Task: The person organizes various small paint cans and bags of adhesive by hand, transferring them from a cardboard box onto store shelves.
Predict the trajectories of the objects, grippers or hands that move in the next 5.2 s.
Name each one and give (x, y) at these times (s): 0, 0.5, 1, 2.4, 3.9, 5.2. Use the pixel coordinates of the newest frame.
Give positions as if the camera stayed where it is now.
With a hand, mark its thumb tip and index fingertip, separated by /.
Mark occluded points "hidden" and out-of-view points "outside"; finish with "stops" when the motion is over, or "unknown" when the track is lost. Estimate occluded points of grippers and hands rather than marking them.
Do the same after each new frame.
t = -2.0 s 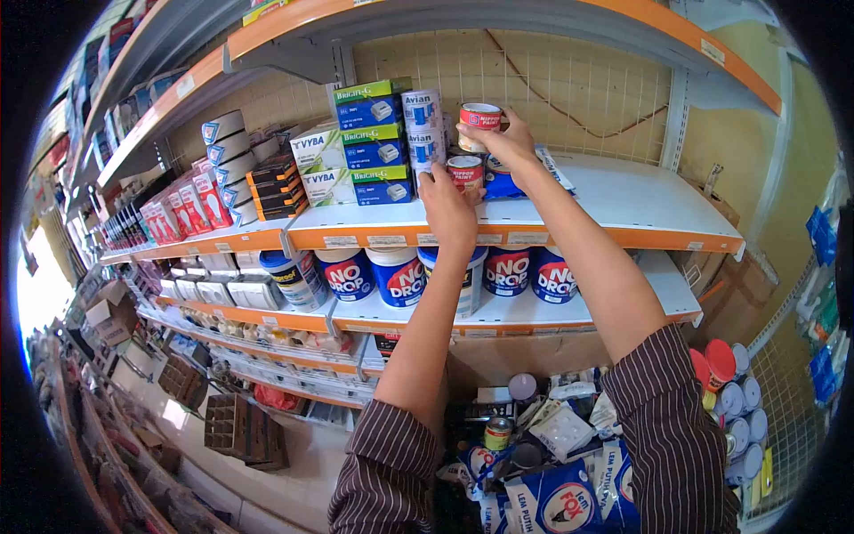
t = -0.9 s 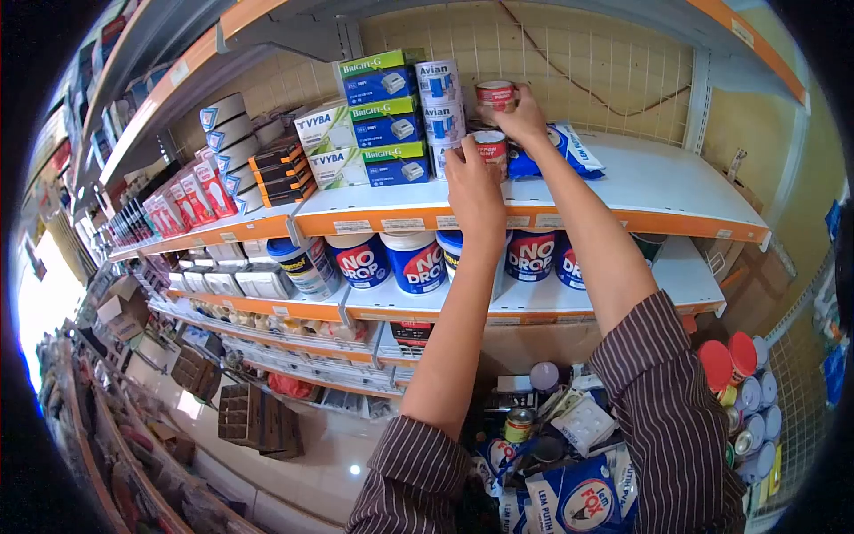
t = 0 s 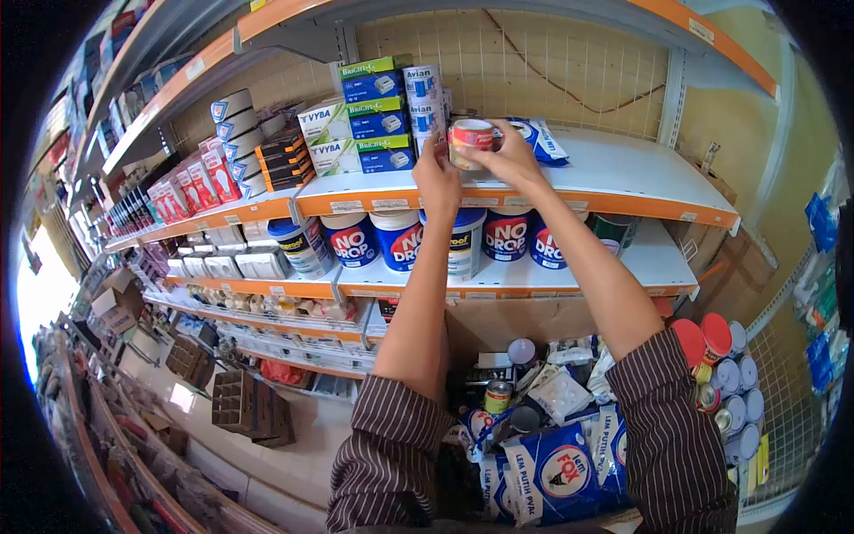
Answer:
white and blue Avian paint can: hidden hidden hidden hidden (727, 379) (706, 333)
left hand: (444, 155)/(438, 134) (473, 175)/(455, 142) (454, 161)/(442, 149) (455, 160)/(454, 163) (720, 381)/(727, 370) (702, 368)/(697, 302)
right hand: (458, 152)/(486, 125) (450, 163)/(487, 132) (452, 158)/(480, 127) (475, 162)/(486, 143) (723, 394)/(736, 372) (716, 338)/(715, 330)

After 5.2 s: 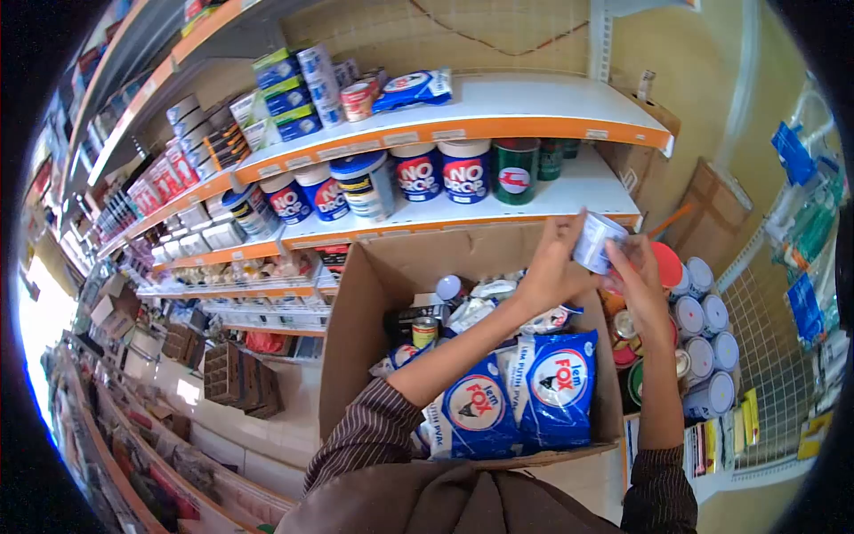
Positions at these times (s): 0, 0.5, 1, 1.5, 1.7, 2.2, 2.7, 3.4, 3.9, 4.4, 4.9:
white and blue Avian paint can: (599, 243) (399, 149) (358, 57) (345, 44) (342, 49) (346, 52) (343, 57) hidden hidden hidden hidden
left hand: (603, 284)/(581, 208) (390, 173)/(390, 157) (335, 107)/(313, 89) (337, 94)/(313, 75) (338, 96)/(314, 77) unknown
right hand: (610, 246)/(617, 241) (401, 160)/(413, 140) (347, 67)/(379, 49) (335, 54)/(359, 31) (334, 58)/(353, 34) (339, 56)/(351, 42) (354, 68)/(343, 49) (363, 76)/(345, 51) (585, 199)/(561, 159) (667, 319)/(669, 293) (640, 349)/(669, 313)

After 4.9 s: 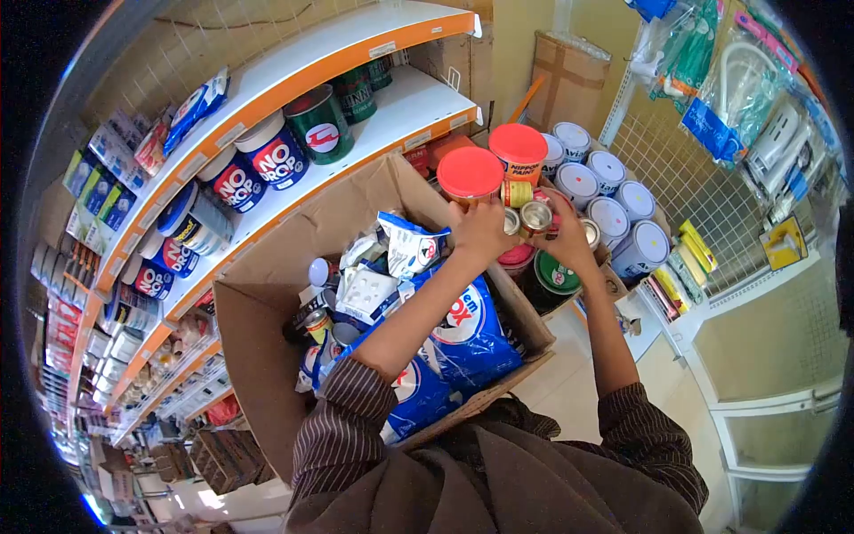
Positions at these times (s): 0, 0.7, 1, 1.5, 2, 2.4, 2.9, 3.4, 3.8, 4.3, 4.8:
yellow Aica-Aibon glue can: (508, 222) (510, 216) (514, 210) (450, 253) (257, 294) (207, 305) (191, 300) (225, 307) (177, 284) (126, 186) (139, 177)
yellow Aica-Aibon glue can: (535, 218) (537, 219) (542, 218) (523, 214) (378, 228) (266, 269) (237, 266) (252, 272) (259, 245) (153, 146) (143, 140)
left hand: (518, 242)/(495, 213) (520, 235)/(493, 199) (531, 230)/(503, 190) (467, 239)/(472, 221) (234, 289)/(257, 268) (202, 301)/(205, 282) (189, 293)/(190, 277) (199, 297)/(223, 282) (185, 279)/(176, 268) (139, 179)/(121, 192) (152, 169)/(133, 186)
right hand: (530, 241)/(544, 191) (526, 233)/(545, 201) (529, 231)/(549, 200) (526, 190)/(519, 183) (392, 252)/(381, 215) (272, 299)/(269, 252) (232, 254)/(230, 260) (251, 253)/(249, 258) (256, 259)/(262, 239) (142, 165)/(162, 135) (129, 157)/(157, 111)

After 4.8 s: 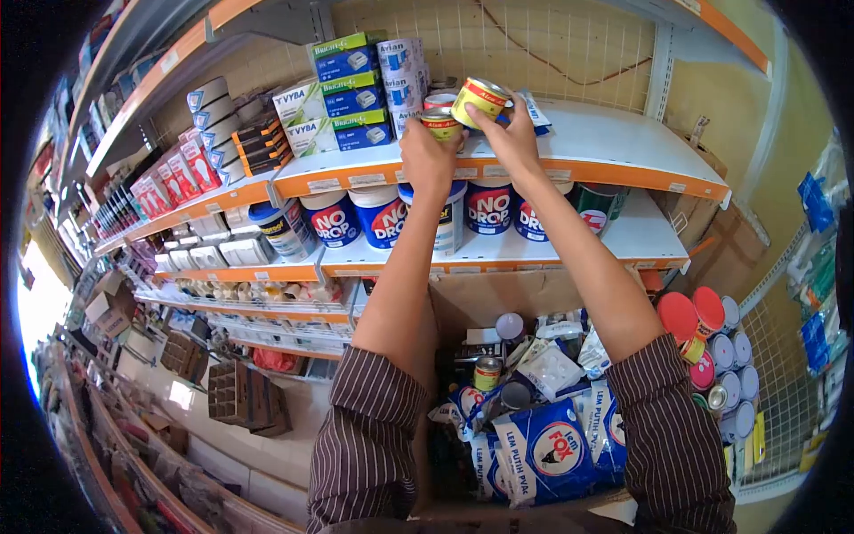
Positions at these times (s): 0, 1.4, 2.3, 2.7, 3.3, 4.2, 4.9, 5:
yellow Aica-Aibon glue can: (440, 129) (443, 115) hidden hidden (441, 94) stops
yellow Aica-Aibon glue can: (480, 104) (483, 121) (438, 123) stops
left hand: (463, 137)/(425, 132) (441, 124)/(427, 117) (440, 124)/(416, 115) (441, 124)/(419, 117) (438, 126)/(422, 118) (443, 132)/(423, 117) stops
right hand: (466, 107)/(502, 89) (471, 133)/(501, 104) (438, 132)/(459, 103) (439, 130)/(460, 101) (442, 133)/(464, 101) (465, 97)/(463, 94) (459, 101)/(453, 94) (459, 101)/(456, 93)

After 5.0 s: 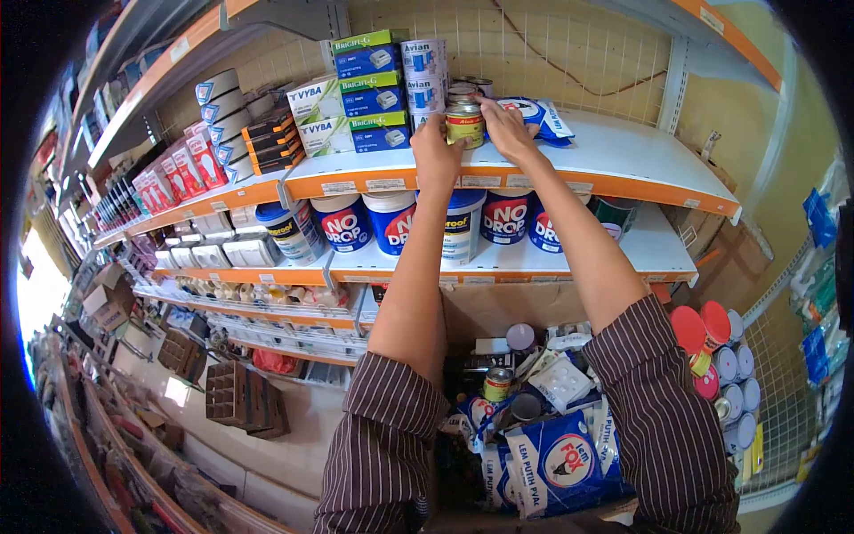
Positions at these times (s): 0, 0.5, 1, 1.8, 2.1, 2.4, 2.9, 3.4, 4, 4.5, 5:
yellow Aica-Aibon glue can: (701, 363) (701, 363) (701, 363) (709, 364) (726, 368) (727, 373) (725, 373) (731, 374) (690, 313) (496, 123) (469, 97)
yellow Aica-Aibon glue can: (721, 409) (721, 409) (721, 409) (721, 409) (721, 409) (721, 409) (719, 410) (741, 394) (720, 296) (615, 131) (507, 62)
left hand: (466, 142)/(448, 121) (466, 141)/(446, 122) (574, 177)/(562, 159) (696, 374)/(695, 372) (712, 374)/(706, 373) (728, 375)/(721, 372) (725, 366)/(720, 371) (732, 371)/(724, 368) (692, 308)/(683, 301) (524, 128)/(493, 123) (491, 109)/(449, 94)
right hand: (484, 107)/(479, 98) (520, 115)/(513, 102) (727, 280)/(713, 268) (698, 378)/(716, 356) (721, 376)/(734, 365) (738, 380)/(722, 379) (719, 427)/(733, 399) (750, 405)/(755, 384) (748, 305)/(731, 287) (630, 141)/(608, 127) (499, 69)/(513, 60)

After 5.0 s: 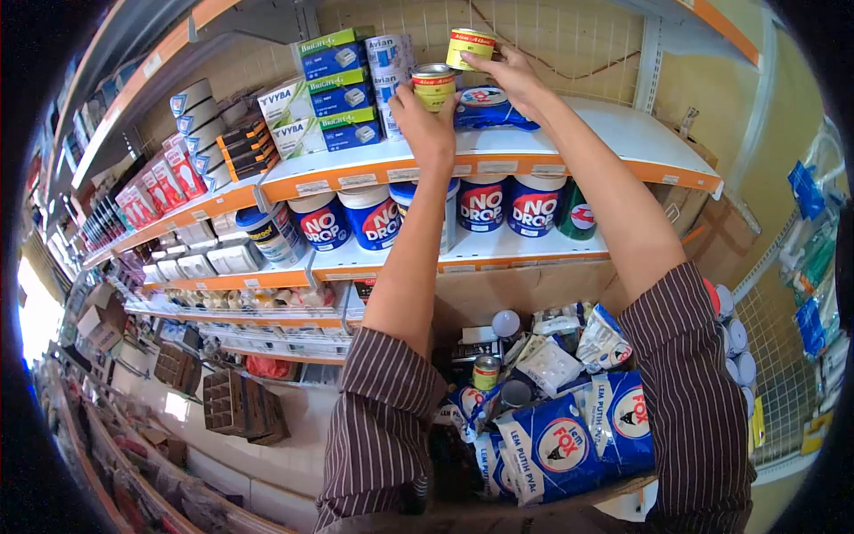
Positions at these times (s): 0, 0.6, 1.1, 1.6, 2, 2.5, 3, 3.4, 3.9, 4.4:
left hand: (457, 98)/(414, 86) (448, 99)/(410, 93) (448, 104)/(410, 96) (448, 104)/(406, 98) (446, 102)/(405, 102) (449, 101)/(407, 105) (451, 108)/(408, 104) (453, 111)/(405, 105) (490, 192)/(458, 178) (470, 373)/(473, 366)
right hand: (462, 58)/(477, 48) (444, 86)/(445, 65) (446, 89)/(453, 64) (448, 89)/(452, 67) (453, 96)/(453, 67) (456, 97)/(450, 59) (467, 88)/(462, 53) (493, 109)/(491, 77) (581, 289)/(577, 267) (487, 381)/(488, 350)

